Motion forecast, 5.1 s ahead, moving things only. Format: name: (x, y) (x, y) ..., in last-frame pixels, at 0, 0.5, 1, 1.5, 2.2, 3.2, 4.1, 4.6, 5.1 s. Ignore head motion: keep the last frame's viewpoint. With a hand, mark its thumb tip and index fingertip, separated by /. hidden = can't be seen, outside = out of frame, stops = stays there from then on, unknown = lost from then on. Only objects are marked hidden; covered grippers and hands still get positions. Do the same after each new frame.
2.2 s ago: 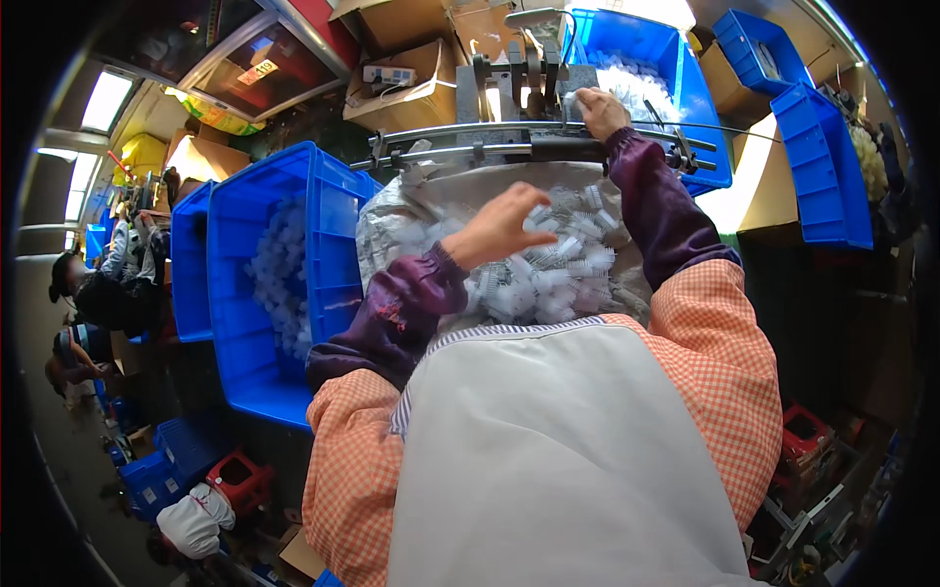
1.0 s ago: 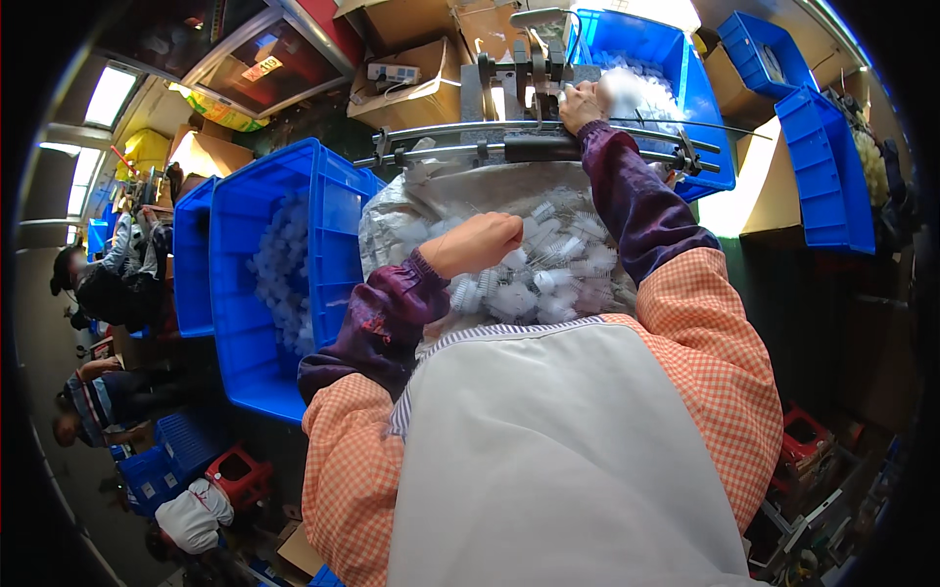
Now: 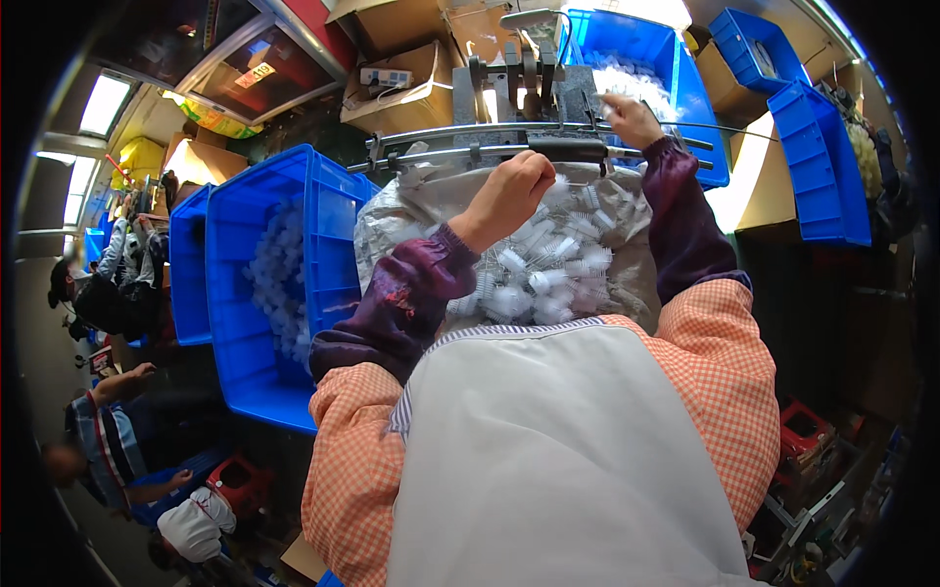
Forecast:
small white bristle brush: (555, 189) (571, 96) (565, 90) (566, 91) (588, 92) hidden hidden hidden hidden
small white bristle brush: hidden hidden hidden (523, 259) (500, 207) (570, 91) stops
left hand: (554, 180)/(552, 174) (520, 285)/(523, 267) (508, 293)/(518, 283) (506, 263)/(527, 261) (492, 207)/(501, 196) (569, 266)/(576, 244) (536, 214)/(532, 202) (538, 222)/(536, 210) unknown
right hand: (610, 111)/(608, 92) (576, 93)/(577, 88) (566, 91)/(567, 85) (574, 101)/(582, 93) (588, 98)/(589, 93) (574, 91)/(575, 85) (568, 91)/(569, 86) stops

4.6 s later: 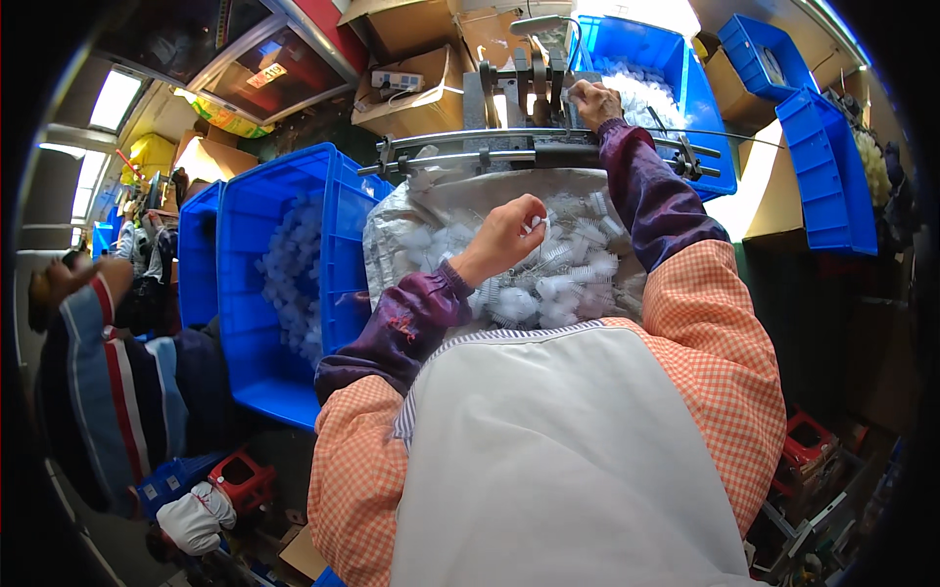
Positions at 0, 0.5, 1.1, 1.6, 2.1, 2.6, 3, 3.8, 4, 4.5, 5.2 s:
small white bristle brush: (540, 223) (538, 222) (535, 221) (531, 224) (522, 220) (515, 217) (548, 137) (574, 98) (571, 96) stops
right hand: (571, 95)/(573, 91) (571, 95)/(570, 90) (571, 96)/(571, 91) (578, 97)/(572, 90) (573, 95)/(570, 90) (577, 95)/(580, 87) (549, 142)/(551, 124) (575, 98)/(579, 93) (573, 97)/(577, 91) stops

